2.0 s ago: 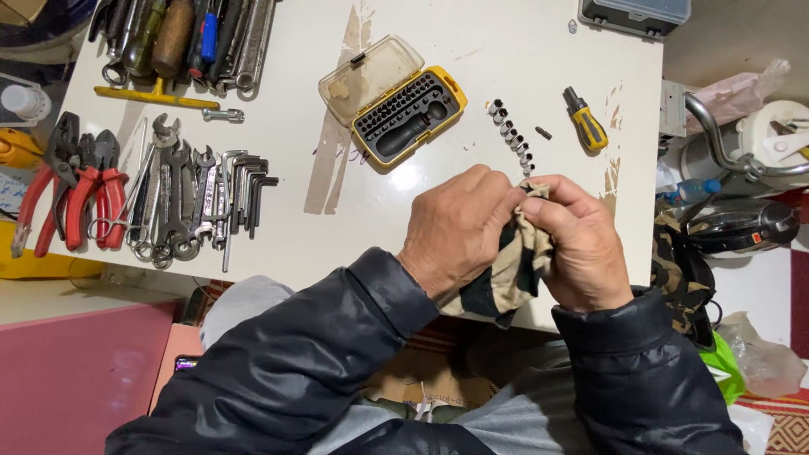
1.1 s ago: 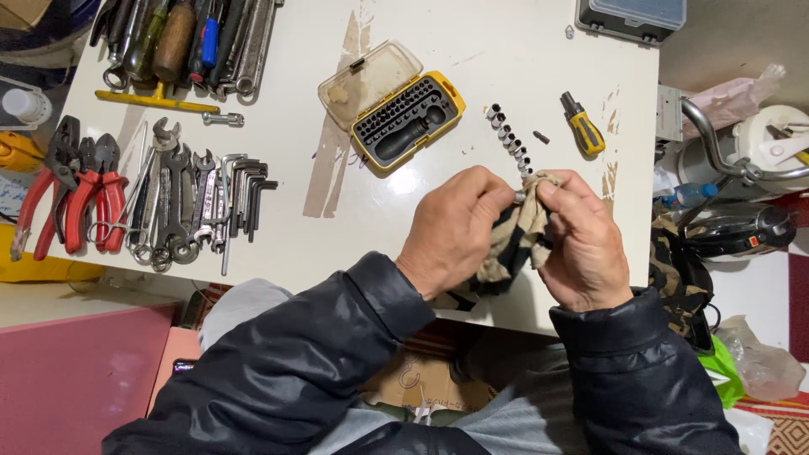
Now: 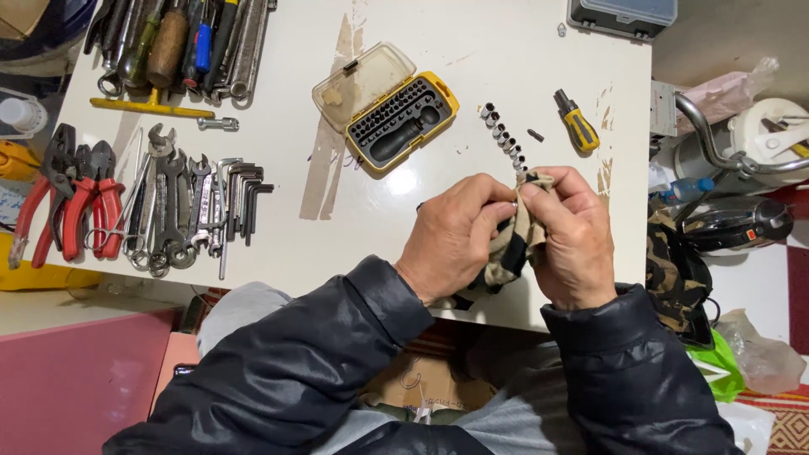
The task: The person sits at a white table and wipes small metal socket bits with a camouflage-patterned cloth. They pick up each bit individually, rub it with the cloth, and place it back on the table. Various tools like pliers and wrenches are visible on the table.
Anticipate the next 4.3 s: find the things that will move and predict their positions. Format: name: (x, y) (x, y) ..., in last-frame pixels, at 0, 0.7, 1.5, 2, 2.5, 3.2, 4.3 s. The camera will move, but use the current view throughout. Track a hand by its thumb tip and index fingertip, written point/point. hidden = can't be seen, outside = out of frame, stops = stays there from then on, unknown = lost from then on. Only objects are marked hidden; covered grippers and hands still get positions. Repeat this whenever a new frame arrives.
camouflage cloth: (512, 243) (499, 252) (486, 261) (485, 260) (494, 252) (498, 242) (498, 255)
left hand: (509, 200)/(515, 200) (496, 191)/(503, 186) (496, 185)/(500, 192) (502, 194)/(505, 191) (505, 193)/(508, 195) (501, 191)/(505, 192) (501, 216)/(496, 214)
right hand: (527, 189)/(528, 178) (516, 191)/(510, 186) (502, 196)/(506, 174) (514, 191)/(510, 163) (538, 175)/(537, 165) (550, 174)/(527, 151) (513, 210)/(505, 219)

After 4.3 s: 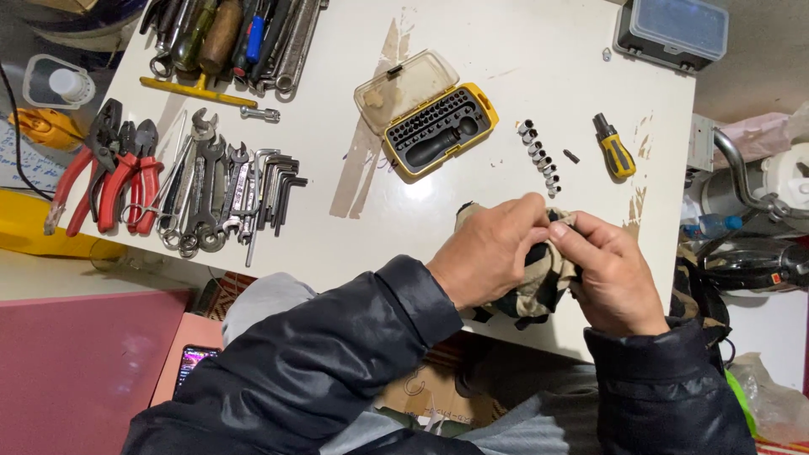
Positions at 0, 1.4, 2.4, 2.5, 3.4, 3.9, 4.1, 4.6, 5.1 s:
camouflage cloth: (531, 272) (526, 285) (521, 281) (522, 280) (535, 255) (507, 258) (511, 251) (519, 253) (519, 271)
small metal socket bit: (554, 191) (554, 191) hidden hidden (523, 201) (498, 216) (495, 206) (508, 212) (513, 211)
left hand: (540, 233)/(536, 231) (562, 207)/(561, 201) (556, 185)/(562, 183) (549, 180)/(560, 183) (517, 199)/(515, 197) (497, 220)/(494, 221) (485, 205)/(485, 205) (503, 216)/(507, 210) (519, 217)/(523, 206)
right hand: (552, 228)/(541, 236) (475, 334)/(471, 337) (467, 331)/(464, 329) (467, 329)/(461, 327) (573, 216)/(562, 199) (512, 214)/(504, 216) (550, 189)/(532, 193) (552, 202)/(551, 184) (542, 214)/(544, 197)

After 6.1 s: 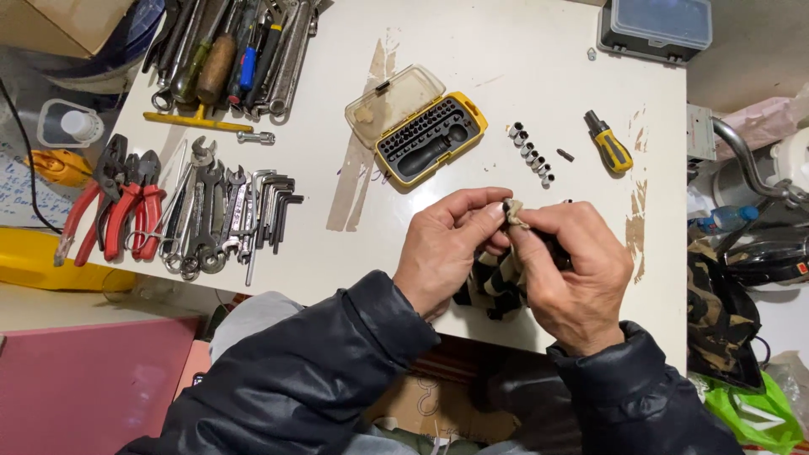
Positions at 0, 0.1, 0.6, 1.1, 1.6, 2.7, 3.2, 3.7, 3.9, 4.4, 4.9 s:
camouflage cloth: (498, 272) (498, 272) (514, 267) (499, 275) (494, 276) (495, 282) (498, 281) (497, 283) (502, 281) (513, 271) (496, 281)
left hand: (499, 206)/(503, 193) (502, 208)/(507, 195) (508, 212)/(514, 197) (499, 210)/(504, 196) (493, 208)/(499, 194) (503, 211)/(510, 204) (508, 211)/(519, 202) (502, 214)/(514, 205) (511, 216)/(524, 206) (506, 214)/(525, 201) (504, 213)/(510, 211)
right hand: (514, 221)/(516, 212) (521, 218)/(520, 209) (530, 210)/(534, 198) (524, 207)/(524, 202) (522, 213)/(522, 210) (520, 223)/(520, 222) (530, 219)/(529, 217) (522, 221)/(523, 218) (528, 216)/(530, 214) (552, 206)/(549, 200) (520, 223)/(524, 205)

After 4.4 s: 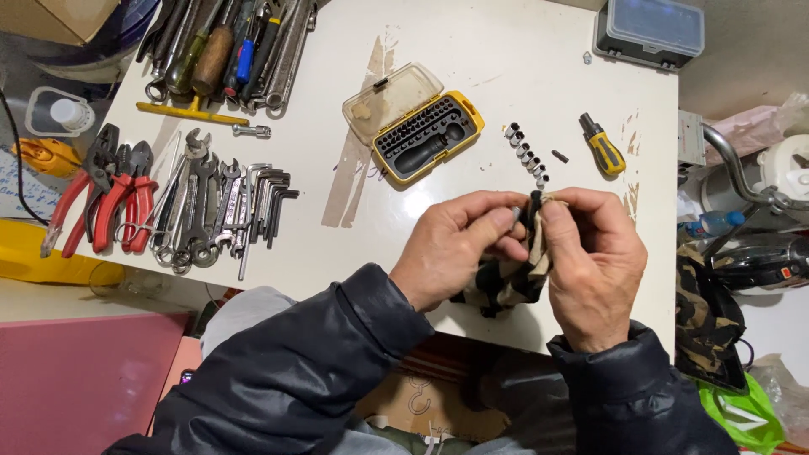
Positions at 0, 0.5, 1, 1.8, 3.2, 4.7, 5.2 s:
camouflage cloth: (513, 268) (497, 277) (497, 275) (506, 275) (495, 275) (519, 262) (524, 263)
left hand: (507, 211)/(527, 198) (505, 210)/(511, 208) (503, 225)/(506, 221) (503, 225)/(510, 232) (496, 215)/(500, 233) (512, 214)/(518, 241) (517, 220)/(521, 242)
right hand: (554, 203)/(551, 198) (522, 220)/(526, 202) (514, 235)/(514, 217) (518, 233)/(521, 220) (510, 236)/(511, 221) (554, 210)/(554, 200) (553, 212)/(553, 200)

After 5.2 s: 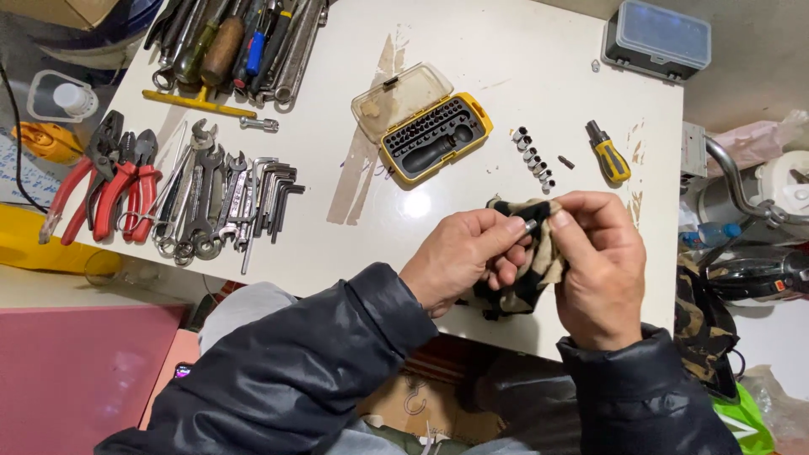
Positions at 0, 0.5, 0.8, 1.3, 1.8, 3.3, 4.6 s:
right hand: (559, 213)/(559, 201) (554, 215)/(552, 201) (535, 225)/(544, 206) (566, 203)/(570, 183) (568, 206)/(568, 194) (546, 216)/(549, 209) (553, 217)/(552, 202)

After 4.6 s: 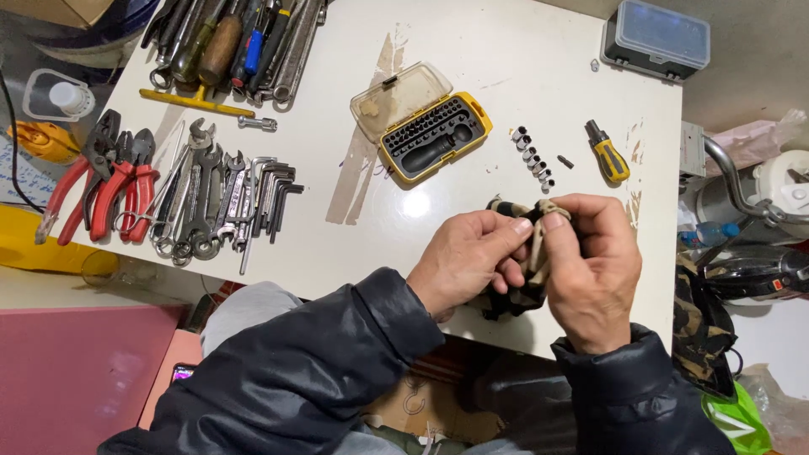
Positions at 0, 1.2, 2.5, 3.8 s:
left hand: (526, 223)/(527, 239) (532, 224)/(532, 242) (517, 209)/(525, 239) (523, 217)/(525, 252)
right hand: (555, 219)/(554, 204) (558, 214)/(559, 203) (539, 224)/(544, 209) (537, 236)/(534, 218)

